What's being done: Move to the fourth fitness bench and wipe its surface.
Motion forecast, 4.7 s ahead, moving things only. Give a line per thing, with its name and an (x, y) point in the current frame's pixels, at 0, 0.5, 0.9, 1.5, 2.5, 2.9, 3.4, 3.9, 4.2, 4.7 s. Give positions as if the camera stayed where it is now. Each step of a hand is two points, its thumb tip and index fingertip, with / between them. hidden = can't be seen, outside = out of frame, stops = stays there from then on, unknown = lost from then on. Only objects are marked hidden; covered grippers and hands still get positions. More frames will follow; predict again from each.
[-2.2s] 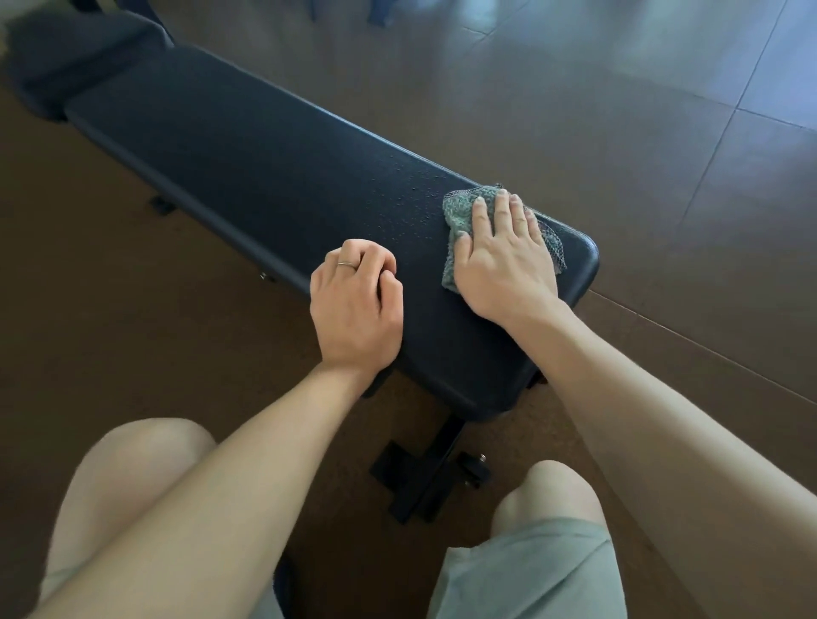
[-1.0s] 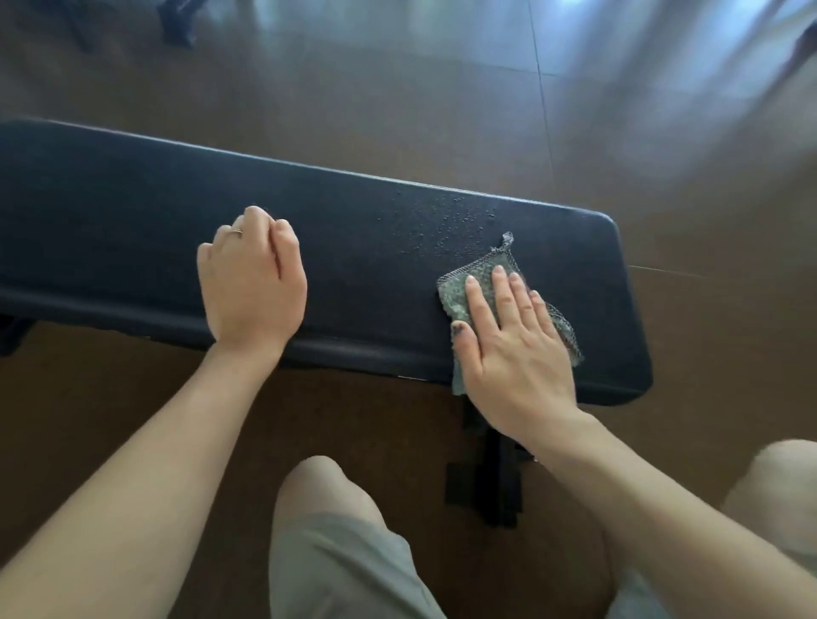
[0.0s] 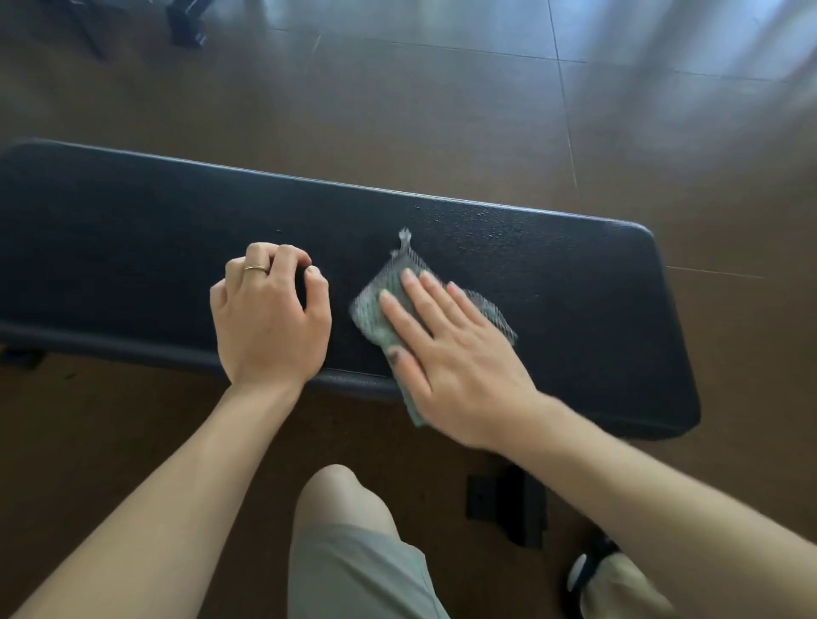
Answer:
gray-green rag: (415, 319) (412, 229) (431, 230) (450, 219) (445, 281) (393, 269) (440, 269) (425, 271) (415, 332) (411, 332)
left hand: (308, 269)/(306, 270) (293, 264)/(301, 270) (298, 261)/(303, 274) (307, 258)/(301, 274) (296, 261)/(298, 278) (294, 261)/(299, 282) (293, 260)/(298, 285) (289, 261)/(295, 290) (280, 258)/(294, 286) (263, 260)/(274, 279)
right hand: (391, 345)/(385, 289) (395, 221)/(396, 187) (411, 221)/(427, 185) (422, 202)/(440, 204) (430, 281)/(427, 235) (372, 278)/(376, 230) (414, 281)/(419, 233) (395, 281)/(402, 235) (402, 355)/(385, 300) (408, 367)/(376, 316)

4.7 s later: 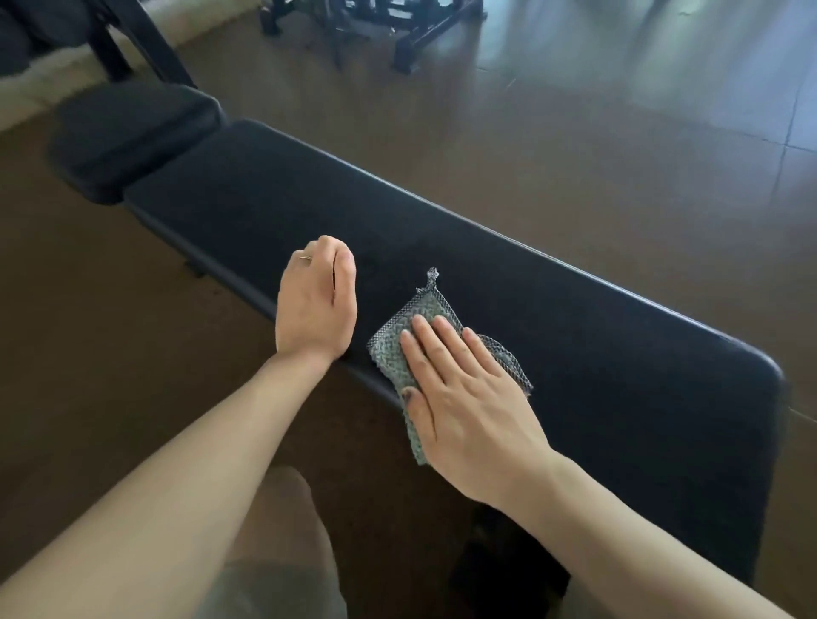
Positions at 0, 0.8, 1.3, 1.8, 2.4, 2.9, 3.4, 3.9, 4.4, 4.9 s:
gray-green rag: (430, 357) (314, 286) (345, 300) (290, 265) (351, 208) (336, 196) (401, 225) (379, 228) (361, 208) (310, 170)
left hand: (337, 248)/(345, 267) (245, 184)/(247, 215) (245, 192)/(252, 223) (240, 192)/(258, 223) (239, 194)/(251, 221) (241, 195)/(252, 221) (240, 195)/(248, 221) (239, 195)/(247, 221) (205, 185)/(210, 198) (170, 175)/(180, 184)
right hand: (409, 386)/(409, 331) (285, 309)/(304, 263) (308, 324)/(346, 285) (258, 283)/(295, 243) (330, 187)/(361, 164) (312, 178)/(347, 156) (372, 198)/(412, 184) (352, 221)/(375, 192) (338, 194)/(363, 171) (283, 146)/(308, 129)

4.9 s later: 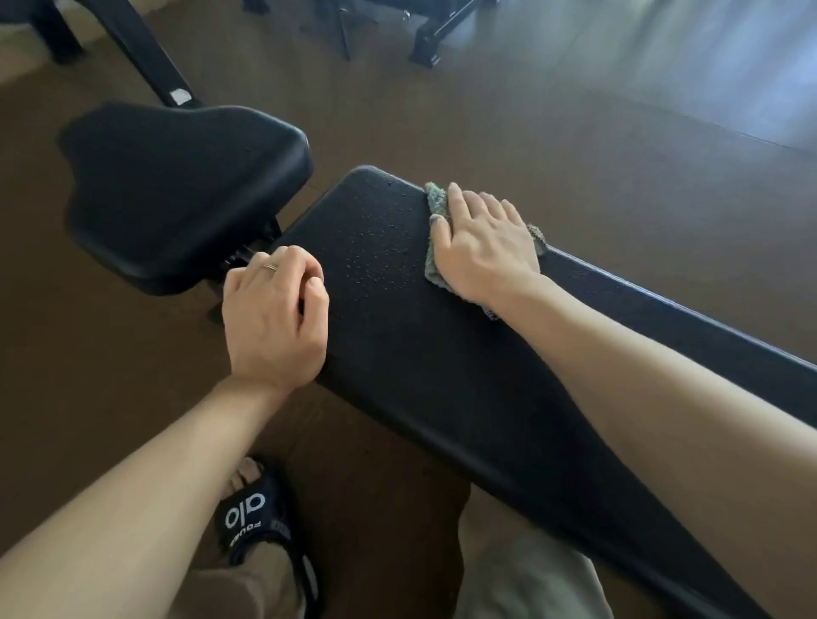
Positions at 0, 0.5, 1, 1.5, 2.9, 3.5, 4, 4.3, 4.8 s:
gray-green rag: (467, 243) (397, 347) (395, 355) (544, 313) (314, 267) (302, 252) (360, 217) (309, 305) (376, 211)
left hand: (310, 276)/(315, 283) (311, 272)/(320, 281) (307, 272)/(318, 282) (304, 273)/(319, 283) (210, 247)/(249, 262) (202, 259)/(253, 268) (199, 253)/(250, 262) (210, 251)/(257, 262) (194, 253)/(250, 263)
right hand: (441, 216)/(457, 184) (378, 368)/(366, 305) (366, 390)/(364, 316) (508, 290)/(532, 247) (285, 283)/(275, 241) (254, 219)/(284, 247) (325, 202)/(347, 169) (297, 360)/(279, 295) (351, 183)/(353, 169)

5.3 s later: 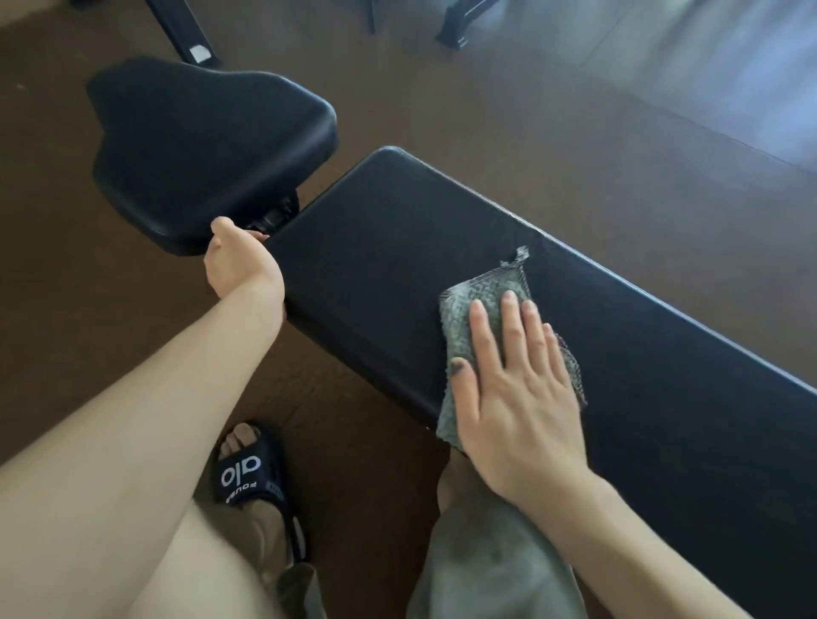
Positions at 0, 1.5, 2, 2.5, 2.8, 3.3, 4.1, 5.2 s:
gray-green rag: (495, 342) (402, 328) (289, 256) (268, 250) (268, 131) (205, 91) (227, 130) (301, 93)
left hand: (223, 224)/(266, 236) (234, 254)/(244, 249) (191, 198)/(230, 206) (135, 176)/(135, 157) (133, 174)/(142, 161) (122, 169)/(141, 164) (97, 132)/(96, 131) (98, 133)/(96, 130)
right hand: (464, 354)/(482, 299) (384, 363)/(374, 296) (251, 289)/(254, 246) (253, 202)/(267, 230) (277, 73)/(264, 90) (185, 94)/(189, 75) (202, 140)/(222, 113) (279, 73)/(291, 84)

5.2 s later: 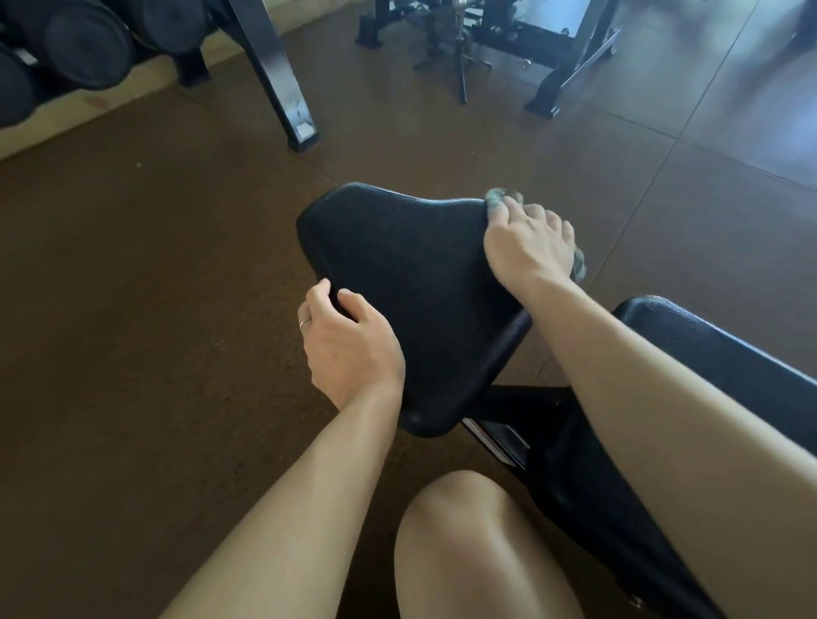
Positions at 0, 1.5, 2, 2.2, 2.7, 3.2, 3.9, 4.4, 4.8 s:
gray-green rag: (523, 223) (368, 182) (418, 202) (328, 226) (410, 367) (439, 281) (554, 282) (559, 273) (411, 363)
left hand: (337, 290)/(321, 278) (326, 299)/(319, 275) (323, 304)/(319, 281) (317, 315)/(332, 291) (275, 304)/(300, 294) (330, 316)/(328, 294) (334, 311)/(334, 293) (335, 308)/(374, 293) (311, 310)/(345, 294)
right hand: (511, 208)/(501, 209) (380, 173)/(372, 188) (394, 196)/(390, 179) (298, 251)/(286, 243) (420, 427)/(376, 404) (421, 310)/(395, 276) (536, 293)/(556, 278) (540, 272)/(559, 264) (391, 416)/(365, 377)

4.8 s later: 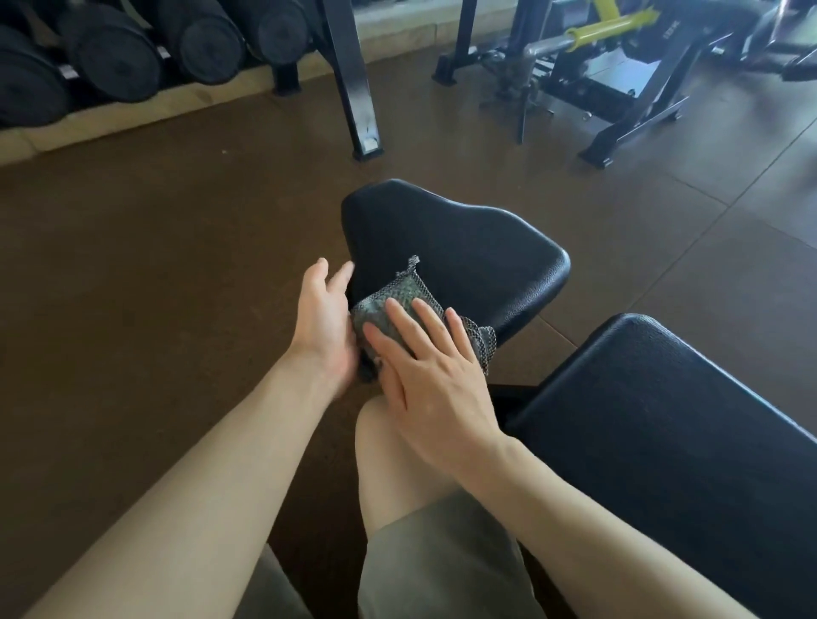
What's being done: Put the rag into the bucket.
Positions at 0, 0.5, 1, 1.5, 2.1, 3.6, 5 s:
gray-green rag: (408, 322) (360, 273) (301, 381) hidden hidden hidden hidden
left hand: (337, 262)/(368, 262) (280, 245)/(314, 262) (87, 269)/(126, 306) unknown
right hand: (382, 359)/(369, 327) (333, 318)/(321, 313) (294, 363)/(283, 361) unknown

